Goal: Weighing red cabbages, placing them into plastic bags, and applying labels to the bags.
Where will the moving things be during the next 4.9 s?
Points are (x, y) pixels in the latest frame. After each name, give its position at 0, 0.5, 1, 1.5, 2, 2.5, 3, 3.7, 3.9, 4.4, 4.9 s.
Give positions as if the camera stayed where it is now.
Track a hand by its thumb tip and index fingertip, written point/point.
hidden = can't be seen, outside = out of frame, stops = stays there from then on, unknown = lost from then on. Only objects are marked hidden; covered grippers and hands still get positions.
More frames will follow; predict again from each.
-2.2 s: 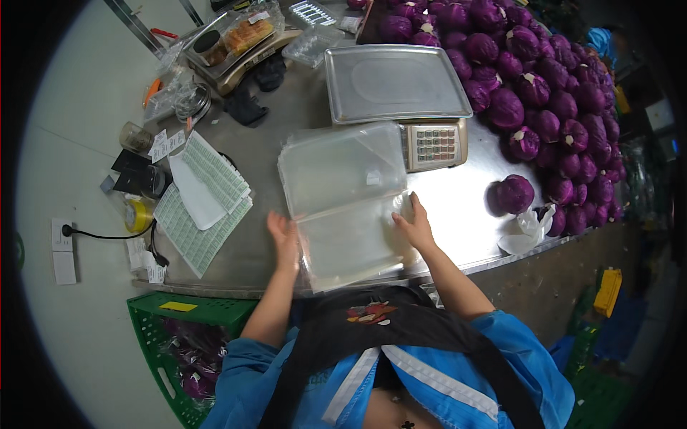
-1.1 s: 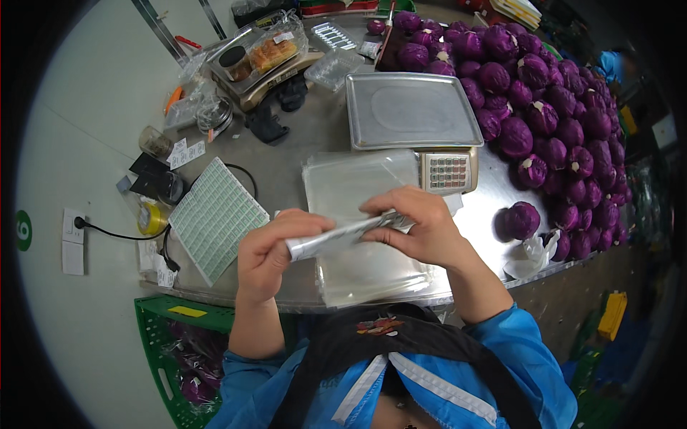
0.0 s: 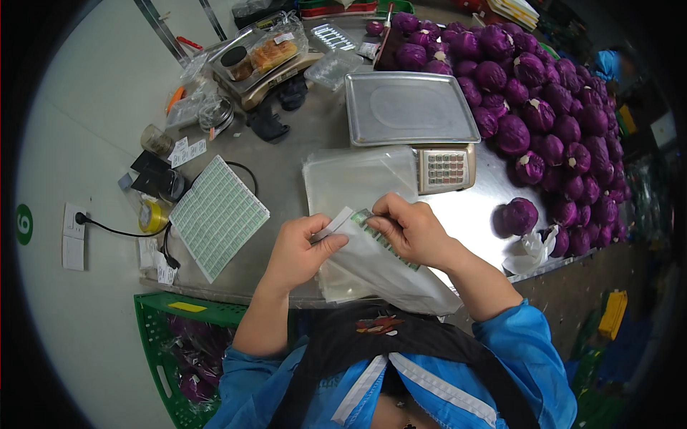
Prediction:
partly used sheet of green labels: (381, 261) (361, 251) (241, 149) (255, 151) stops
strip of small green labels: (384, 238) (403, 204) (413, 261) (416, 245) hidden hidden hidden hidden hidden hidden hidden
stack of clear plastic bags: (360, 198) (360, 198) (360, 198) (360, 198) (360, 198) (367, 222) stops
left hand: (344, 231)/(339, 233) (315, 224)/(314, 220) (281, 227)/(281, 213) (296, 226)/(299, 226) (308, 234)/(304, 231) (317, 240)/(321, 243) (337, 271)/(335, 266) (322, 248)/(322, 242) (339, 269)/(340, 270) (341, 274)/(344, 268) (346, 259)/(347, 246)
right hand: (369, 224)/(378, 216) (399, 237)/(415, 197) (404, 245)/(408, 251) (411, 240)/(415, 239) (415, 228)/(422, 222) (420, 222)/(426, 221) (420, 241)/(424, 239) (391, 250)/(395, 240) (394, 248)/(407, 235) (387, 251)/(393, 236) (404, 255)/(411, 242)

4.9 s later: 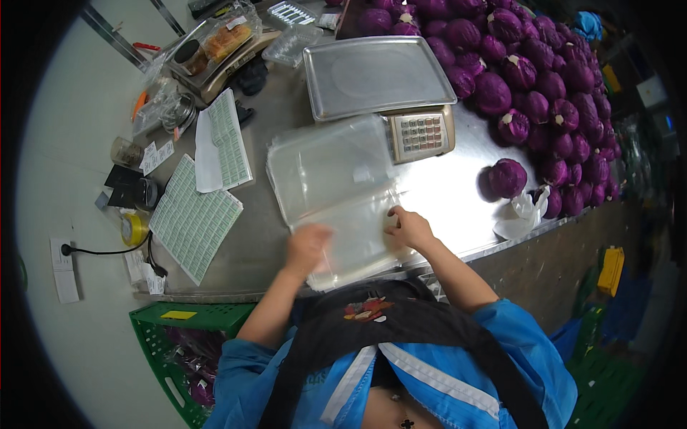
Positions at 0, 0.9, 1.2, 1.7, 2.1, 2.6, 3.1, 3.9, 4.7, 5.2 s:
partly used sheet of green labels: (222, 144) (222, 144) (222, 144) (226, 144) (230, 141) (343, 138) (345, 209) (323, 190) (340, 244) (324, 235)
left hand: (326, 242)/(325, 228) (311, 221)/(287, 203) (270, 209)/(252, 200) (233, 150)/(226, 165) (241, 142)/(229, 155) (286, 215)/(307, 185) (304, 231)/(298, 228) (274, 219)/(276, 211) (267, 240)/(265, 237) (250, 234)/(249, 221)
right hand: (388, 230)/(394, 215) (379, 201)/(396, 184) (407, 198)/(413, 184) (395, 216)/(397, 204) (387, 212)/(391, 200) (391, 312)/(343, 248) (344, 227)/(344, 206) (396, 173)/(415, 152) (410, 184)/(402, 180) (378, 196)/(374, 189)

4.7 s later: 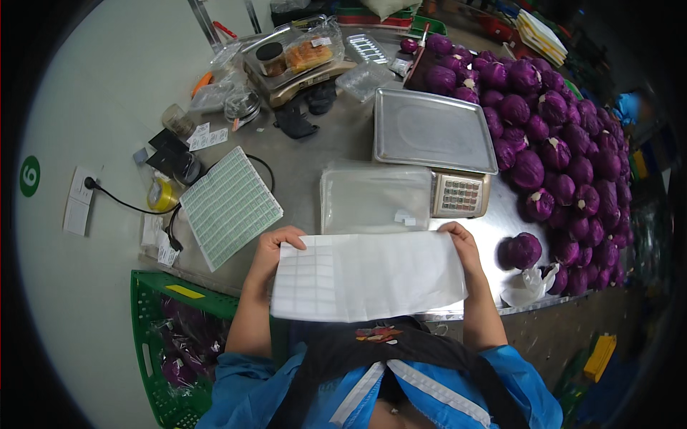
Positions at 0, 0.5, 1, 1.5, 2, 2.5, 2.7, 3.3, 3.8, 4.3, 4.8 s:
partly used sheet of green labels: (368, 275) (352, 263) (227, 200) (219, 204) stops
stack of clear plastic bags: (376, 204) (376, 204) (376, 204) (377, 236) (375, 239) (326, 231) (330, 229) (325, 243) stops
digital scale with steel pan: (435, 148) (435, 148) (435, 148) (435, 148) (435, 148) (435, 148) (435, 148) (435, 148) (431, 155) (447, 203) (450, 205)
red cabbage: (523, 251) (523, 251) (523, 251) (523, 251) (523, 251) (523, 251) (523, 251) (523, 251) (519, 248) (531, 222) (489, 190)
left hand: (305, 252)/(303, 249) (288, 242)/(290, 230) (183, 220)/(181, 217) (330, 241)/(308, 212) (338, 246)/(337, 234) (287, 220)/(283, 215) (289, 218)/(284, 214) (262, 228)/(244, 221) (433, 171)/(437, 163) (457, 233)/(465, 224) (447, 232)/(447, 230)
right hand: (444, 237)/(437, 232) (412, 241)/(409, 234) (387, 265)/(385, 259) (416, 241)/(437, 226) (410, 245)/(419, 230) (364, 223)/(378, 202) (375, 249)/(390, 232) (468, 269)/(486, 255) (509, 256)/(534, 239) (529, 232)/(546, 207) (485, 197)/(509, 171)

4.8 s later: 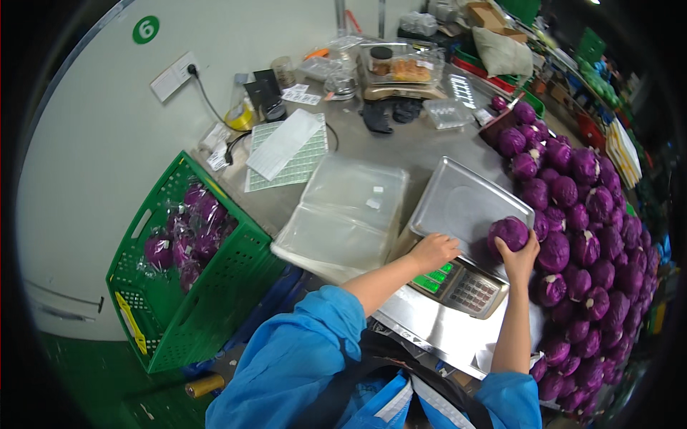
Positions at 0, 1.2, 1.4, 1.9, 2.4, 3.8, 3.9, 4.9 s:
green plastic crate of bagged cabbages: (185, 257) (201, 261) (202, 262) (209, 269) (204, 229) stops
clear plastic bag: hidden hidden hidden hidden hidden (369, 247) (374, 269) (416, 284)
left hand: (452, 256)/(452, 253) (185, 333)/(173, 335) (185, 329)/(173, 332) (193, 351)/(180, 351) (267, 323)/(264, 317) (350, 244)/(349, 242) (365, 252)/(360, 237) (397, 288)/(395, 292)
right hand: (500, 240)/(534, 229) (274, 295)/(268, 303) (277, 294)/(269, 302) (283, 313)/(282, 320) (341, 301)/(344, 305) (390, 271)/(394, 270) (387, 281)/(390, 285) (441, 298)/(421, 267)

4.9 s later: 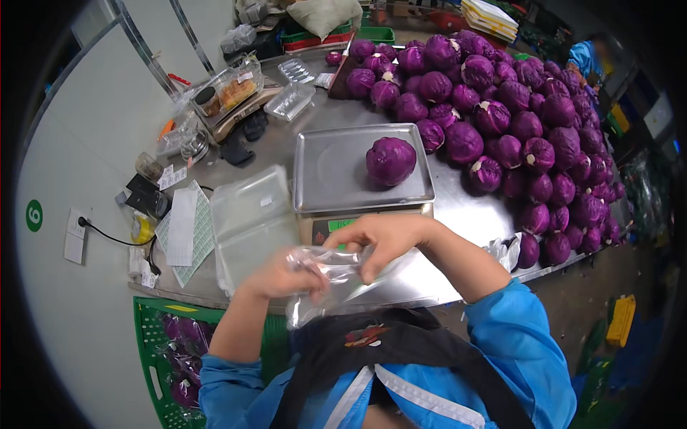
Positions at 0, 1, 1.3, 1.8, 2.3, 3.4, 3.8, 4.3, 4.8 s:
red cabbage: (391, 161) (391, 161) (391, 169) (385, 134) (389, 171) (389, 171) (392, 177) (385, 170) (208, 318)
clear plastic bag: (338, 279) (372, 242) (385, 169) (384, 134) (383, 215) (383, 204) (379, 179) (377, 182) (208, 317)
left hand: (327, 292)/(333, 293) (361, 199)/(361, 203) (361, 164)/(362, 163) (334, 141)/(333, 134) (370, 270)/(371, 268) (361, 240)/(358, 214) (360, 168)/(353, 158) (358, 155)/(368, 156) (200, 326)/(199, 303)
right hand: (358, 281)/(330, 264) (411, 223)/(413, 228) (415, 149)/(418, 148) (439, 148)/(442, 138) (454, 283)/(458, 279) (445, 222)/(440, 199) (425, 180)/(417, 198) (390, 183)/(398, 156) (325, 275)/(316, 259)

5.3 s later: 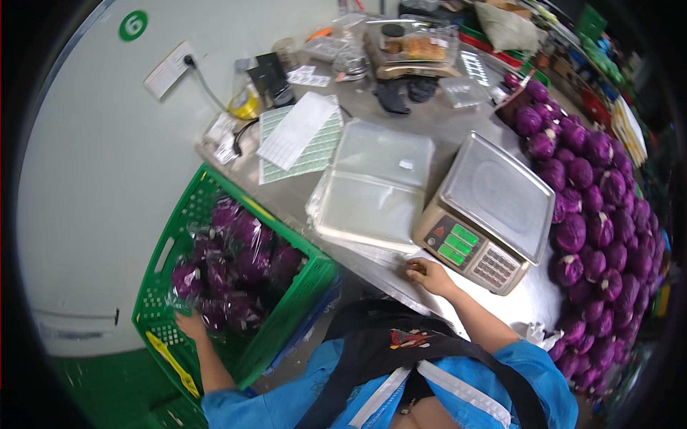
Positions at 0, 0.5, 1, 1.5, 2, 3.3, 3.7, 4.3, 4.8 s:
red cabbage with white stem: (610, 285) (610, 285) (610, 285) (610, 285) (610, 285) (562, 263) (536, 224) (526, 229) (526, 229)
clear plastic bag: hidden (366, 197) (437, 244) (547, 320) (546, 331) (581, 252) (525, 253) (511, 258) (504, 256)
left hand: (195, 297)/(190, 294) (369, 208)/(368, 206) (417, 228)/(413, 225) (552, 274)/(546, 281) (571, 286)/(563, 297) (570, 220)/(574, 219) (492, 265)/(491, 253) (460, 303)/(462, 306) (443, 297)/(447, 290)
right hand: (410, 274)/(410, 264) (411, 293)/(413, 280) (455, 267)/(463, 265) (556, 332)/(548, 321) (551, 348)/(540, 338) (596, 266)/(599, 259) (535, 309)/(539, 310) (469, 319)/(474, 312) (478, 394)/(478, 385)

